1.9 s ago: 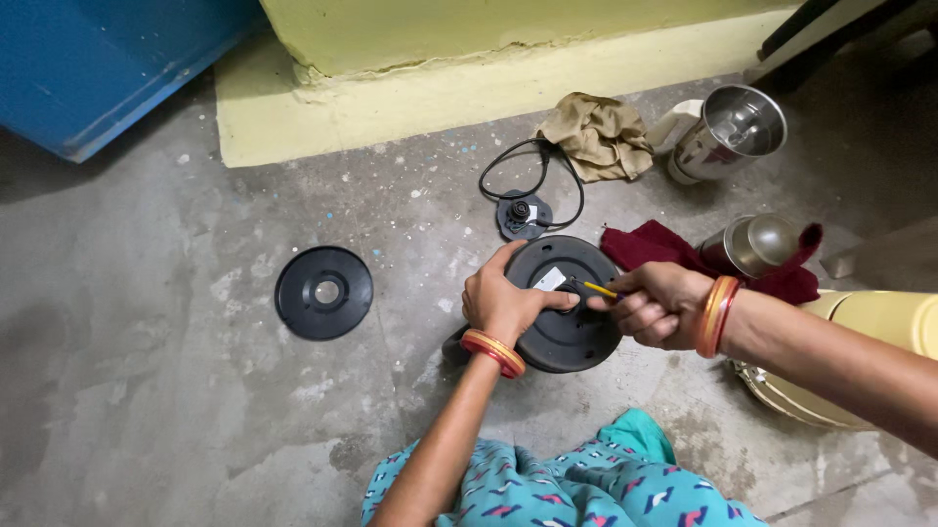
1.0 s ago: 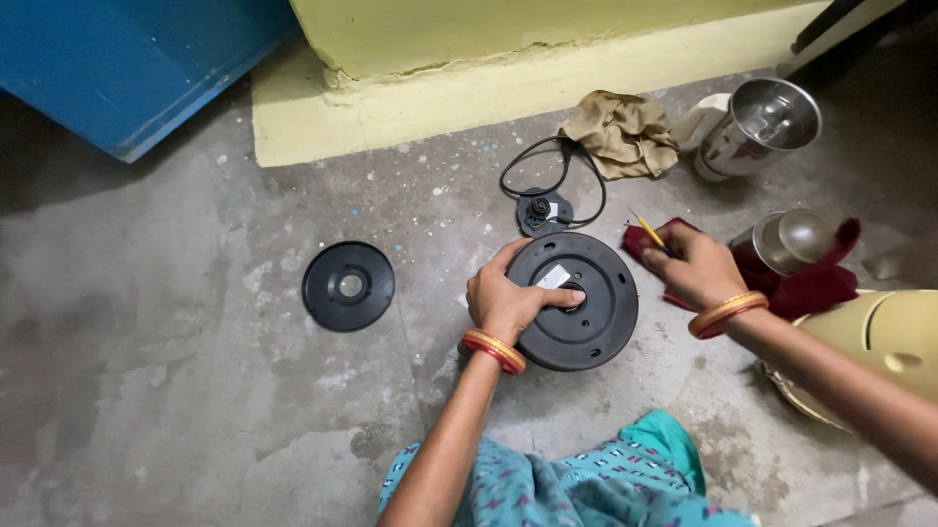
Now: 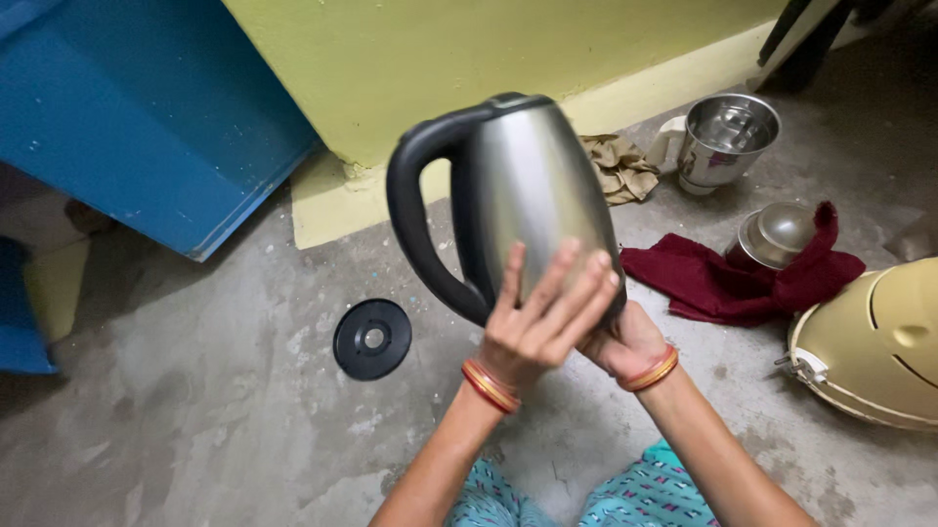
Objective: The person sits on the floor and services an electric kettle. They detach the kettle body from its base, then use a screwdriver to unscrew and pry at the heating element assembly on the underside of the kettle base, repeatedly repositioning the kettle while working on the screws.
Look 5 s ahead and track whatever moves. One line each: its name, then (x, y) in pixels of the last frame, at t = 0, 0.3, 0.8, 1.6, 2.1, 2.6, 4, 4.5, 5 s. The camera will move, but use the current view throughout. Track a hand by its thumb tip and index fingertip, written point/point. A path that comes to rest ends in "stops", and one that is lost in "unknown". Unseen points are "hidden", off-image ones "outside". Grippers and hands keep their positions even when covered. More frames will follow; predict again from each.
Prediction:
steel and black electric kettle: (525, 212) (509, 279) (518, 341) (535, 382) (538, 383) (494, 344) (504, 312) (486, 296) (504, 298)
yellow and purple screwdriver: (626, 333) (611, 353) stops
left hand: (585, 298)/(611, 271) (526, 277)/(466, 221) (513, 333)/(484, 302) (535, 378)/(487, 320) (538, 380)/(488, 319) (490, 338)/(458, 304) (506, 390)/(435, 299) (449, 343)/(431, 268) (489, 312)/(440, 283)
right hand: (584, 245)/(546, 240) (578, 304)/(569, 301) (594, 348)/(570, 354) (598, 391)/(574, 386) (599, 393)/(578, 391) (602, 363)/(588, 348) (538, 377)/(498, 331) (519, 355)/(472, 305) (511, 373)/(488, 309)

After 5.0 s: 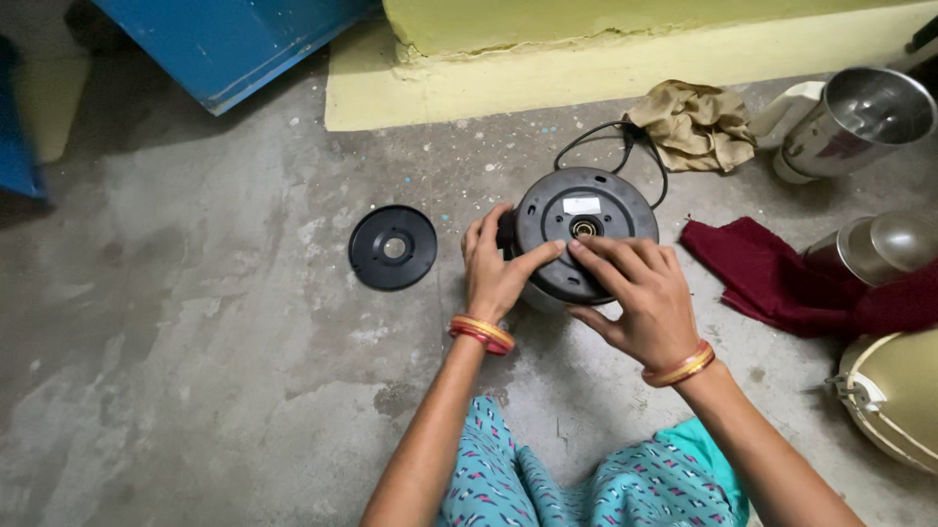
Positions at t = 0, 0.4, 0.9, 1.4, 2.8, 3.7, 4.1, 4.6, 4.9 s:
steel and black electric kettle: (583, 237) (580, 256) (582, 266) (570, 279) (580, 271) (570, 270) (559, 274) stops
left hand: (558, 248)/(508, 205) (548, 270)/(513, 219) (551, 273)/(510, 218) (560, 294)/(495, 239) (570, 280)/(502, 236) (555, 276)/(494, 233) (543, 278)/(492, 227) (555, 276)/(503, 219) (555, 276)/(506, 224)
right hand: (572, 314)/(574, 243) (604, 338)/(623, 209) (584, 345)/(615, 225) (576, 363)/(599, 238) (581, 367)/(612, 227) (617, 283)/(628, 243) (613, 271)/(616, 252) (621, 281)/(623, 263) (624, 289)/(625, 272)

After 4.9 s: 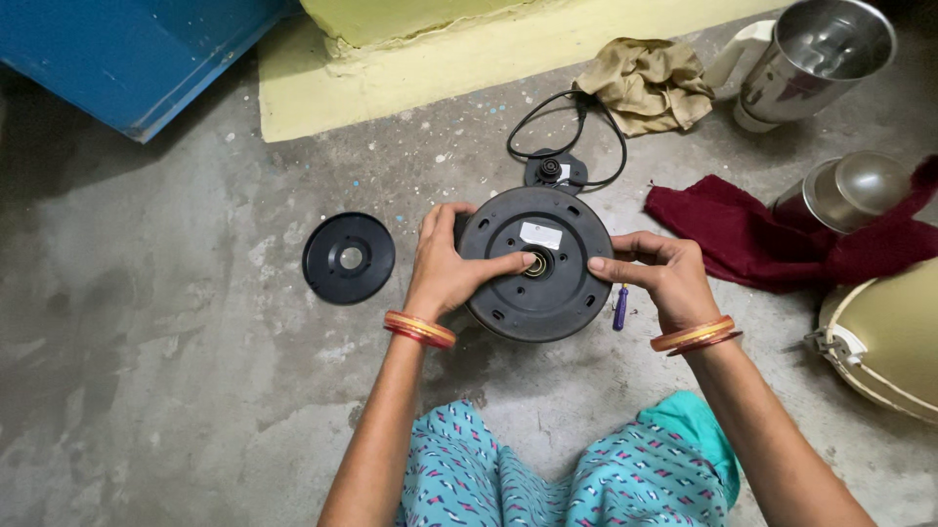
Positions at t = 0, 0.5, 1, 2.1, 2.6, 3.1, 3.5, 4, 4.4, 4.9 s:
steel and black electric kettle: (535, 263) (530, 259) (510, 255) (537, 256) (567, 259) (575, 260) (574, 262) (575, 262) (590, 256) (615, 273)
yellow and purple screwdriver: (623, 296) (623, 296) (624, 291) (644, 271) (674, 238) (634, 224) (593, 218) (615, 194) (644, 232) (653, 250)
left hand: (525, 263)/(470, 214) (518, 258)/(462, 212) (500, 254)/(445, 209) (528, 254)/(468, 200) (564, 257)/(500, 205) (572, 256)/(506, 203) (573, 259)/(510, 199) (574, 257)/(507, 201) (586, 253)/(516, 197) (621, 273)/(551, 199)
right hand: (597, 266)/(597, 248) (629, 242)/(625, 244) (608, 282)/(620, 283) (611, 253)/(615, 247) (639, 250)/(640, 236) (607, 243)/(609, 229) (576, 234)/(573, 216) (628, 211)/(618, 174) (678, 251)/(668, 232) (689, 270)/(682, 251)

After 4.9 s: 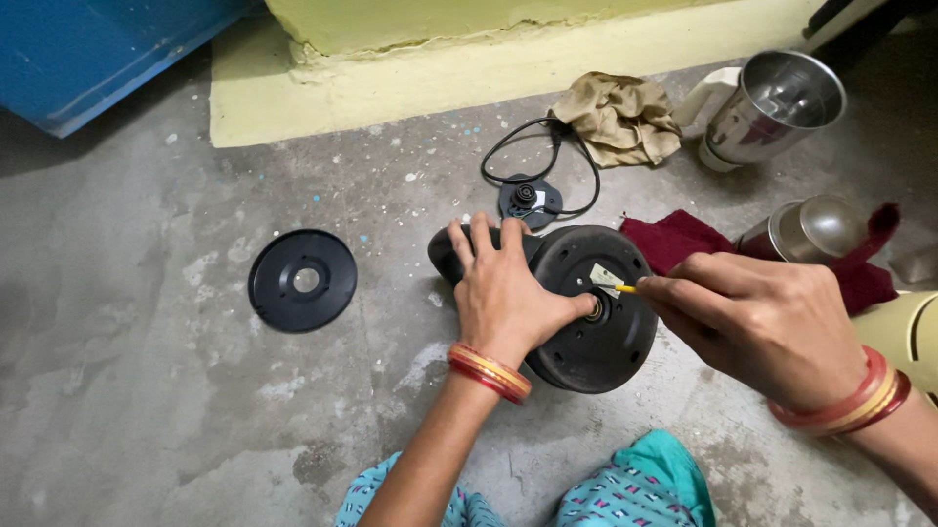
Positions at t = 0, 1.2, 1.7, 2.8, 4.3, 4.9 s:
steel and black electric kettle: (583, 306) (586, 314) (579, 308) (581, 311) (569, 319) (565, 313)
yellow and purple screwdriver: (632, 290) (621, 293) (619, 292) (634, 298) (629, 313) (604, 297)
left hand: (589, 306)/(521, 229) (595, 316)/(533, 229) (586, 308)/(521, 228) (586, 311)/(527, 230) (573, 295)/(526, 238) (573, 288)/(522, 229)
right hand: (658, 307)/(652, 288) (657, 323)/(634, 293) (635, 304)/(646, 274) (636, 325)/(649, 281) (639, 296)/(621, 328) (645, 332)/(620, 303)

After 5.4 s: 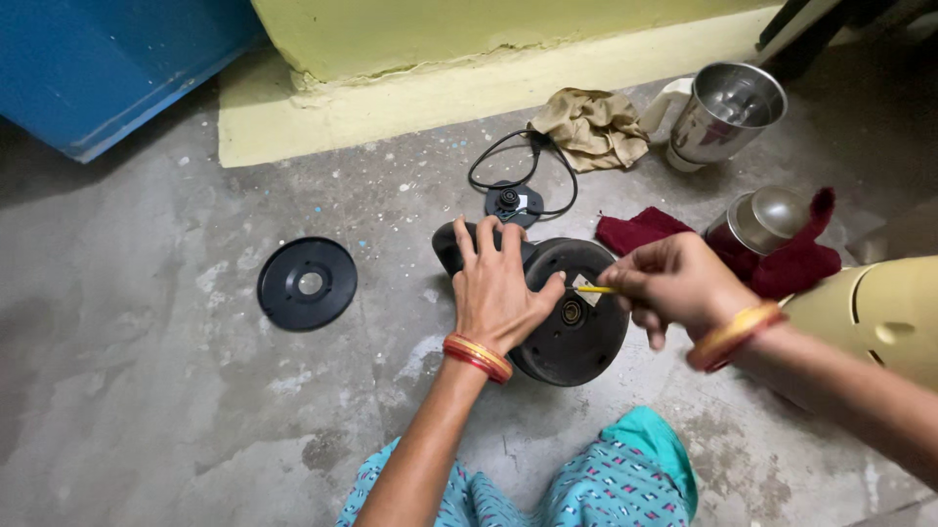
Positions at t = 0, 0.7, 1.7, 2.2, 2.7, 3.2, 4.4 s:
yellow and purple screwdriver: (604, 290) (602, 282) (605, 284) (612, 294) (614, 296) (619, 295) (623, 298)
left hand: (562, 277)/(520, 239) (572, 306)/(588, 272) (581, 294)/(582, 281) (582, 297)/(577, 284) (586, 298)/(584, 285) (585, 298)/(575, 285) (593, 302)/(585, 285)
right hand: (619, 281)/(613, 294) (613, 267)/(611, 263) (637, 300)/(622, 283) (626, 300)/(637, 294) (647, 315)/(632, 290) (627, 309)/(638, 293) (647, 307)/(651, 303)

